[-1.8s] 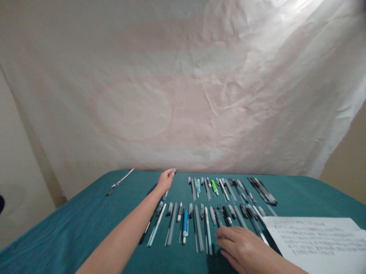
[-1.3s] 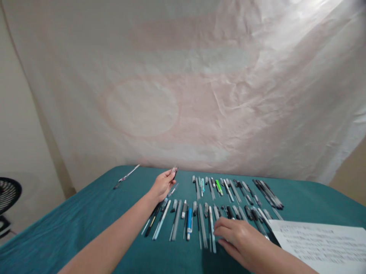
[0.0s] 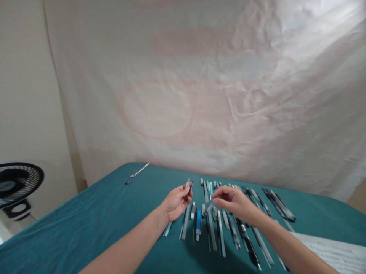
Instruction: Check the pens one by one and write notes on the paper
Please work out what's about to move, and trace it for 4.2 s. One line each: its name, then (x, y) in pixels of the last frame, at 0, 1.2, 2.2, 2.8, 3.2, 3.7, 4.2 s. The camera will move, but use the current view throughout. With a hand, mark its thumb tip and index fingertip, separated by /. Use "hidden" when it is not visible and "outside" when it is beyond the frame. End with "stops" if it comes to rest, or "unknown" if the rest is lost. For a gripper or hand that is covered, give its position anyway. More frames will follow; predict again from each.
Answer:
clear pen with dark grip: (210, 206) (228, 241) (234, 240) (233, 240) (233, 236) (233, 238) (232, 244)
clear pen cap: (188, 183) (222, 193) (212, 190) (213, 190) (218, 194) (214, 195) (216, 197)
thin dark pen refill: (189, 190) (227, 206) (223, 206) (224, 209) hidden hidden hidden
left hand: (191, 189)/(192, 186) (229, 200)/(229, 194) (218, 190)/(217, 189) (221, 193)/(220, 190) (227, 199)/(226, 193) (213, 186)/(219, 185) (213, 186)/(220, 185)
right hand: (214, 201)/(213, 201) (220, 227)/(226, 232) (223, 224)/(229, 231) (224, 224)/(230, 232) (225, 220)/(228, 228) (223, 225)/(228, 232) (221, 228)/(226, 235)

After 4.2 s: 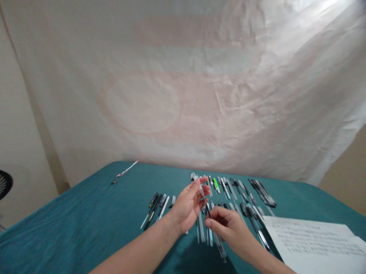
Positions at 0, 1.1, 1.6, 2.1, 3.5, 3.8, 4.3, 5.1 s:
clear pen with dark grip: (216, 235) (219, 218) (221, 216) (221, 216) (218, 204) stops
clear pen cap: (201, 191) (208, 194) (208, 193) (209, 193) (204, 191) (203, 190) (206, 193) (207, 193)
left hand: (199, 180)/(205, 179) (212, 193)/(220, 194) (213, 194)/(220, 193) (214, 195)/(220, 195) (212, 196)/(216, 193) (211, 195)/(214, 191) (203, 188)/(203, 190) (204, 189)/(205, 185)
right hand: (205, 221)/(211, 227) (211, 212)/(214, 214) (211, 213)/(220, 216) (211, 213)/(220, 215) (216, 207)/(217, 204) (219, 203)/(218, 212) (217, 205)/(219, 211) (217, 206)/(219, 207)

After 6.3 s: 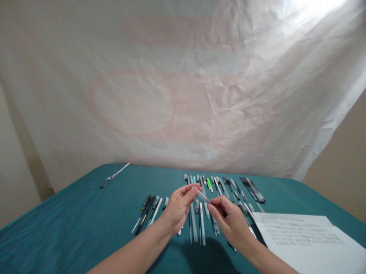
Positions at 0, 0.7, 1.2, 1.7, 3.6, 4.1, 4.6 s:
clear pen with dark grip: (209, 202) (208, 201) (211, 196) (214, 191) (363, 246) (356, 245) (358, 245)
left hand: (197, 190)/(199, 185) (194, 188)/(198, 186) (191, 189)/(195, 188) (195, 192)/(198, 193) unknown
right hand: (210, 207)/(211, 211) (212, 199)/(207, 202) (227, 198)/(209, 190) (230, 188)/(215, 188) (325, 234)/(333, 244) (326, 236)/(334, 246) (327, 237)/(333, 247)

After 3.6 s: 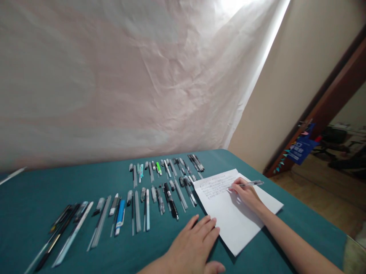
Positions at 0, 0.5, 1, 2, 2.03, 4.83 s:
clear pen with dark grip: (247, 184) (245, 184) (246, 185) (244, 184) (244, 184) (193, 203)
right hand: (232, 184)/(236, 188) (233, 185)/(236, 190) (233, 186)/(236, 190) (234, 185)/(235, 189) (234, 185)/(235, 190) (197, 204)/(197, 204)

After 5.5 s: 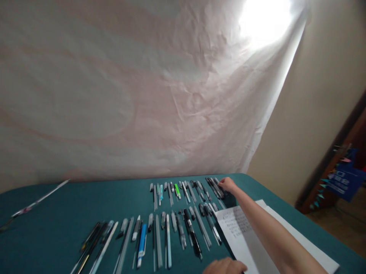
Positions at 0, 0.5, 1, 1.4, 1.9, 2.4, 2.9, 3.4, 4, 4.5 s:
frosted translucent pen barrel: (155, 196) (155, 196) (155, 196) (155, 196) (154, 196) (134, 192) (129, 195) (117, 196) (118, 196) (124, 195)
thin black ink refill: hidden hidden hidden hidden hidden (147, 215) (149, 199) (138, 207) (128, 198) hidden
right hand: (218, 183)/(219, 181) (220, 186)/(221, 186) (192, 184)/(191, 181) (152, 200)/(151, 195) (154, 200)/(154, 196) (139, 197)/(141, 196) (150, 206)/(152, 205) (150, 213)/(149, 215) (142, 196)/(143, 201) (148, 192)/(146, 195)

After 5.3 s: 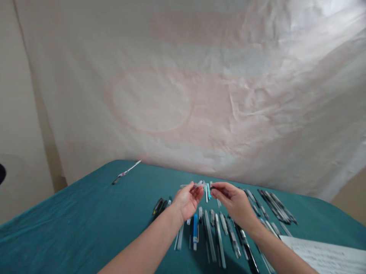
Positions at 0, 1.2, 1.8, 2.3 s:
frosted translucent pen barrel: (192, 185) (213, 196) stops
small clear pen cap with black tip: (210, 186) (234, 210) stops
left hand: (194, 183)/(196, 185) (219, 195)/(222, 200) stops
right hand: (214, 192)/(211, 188) (238, 208)/(234, 220) (238, 208)/(235, 217) (239, 210)/(239, 215)

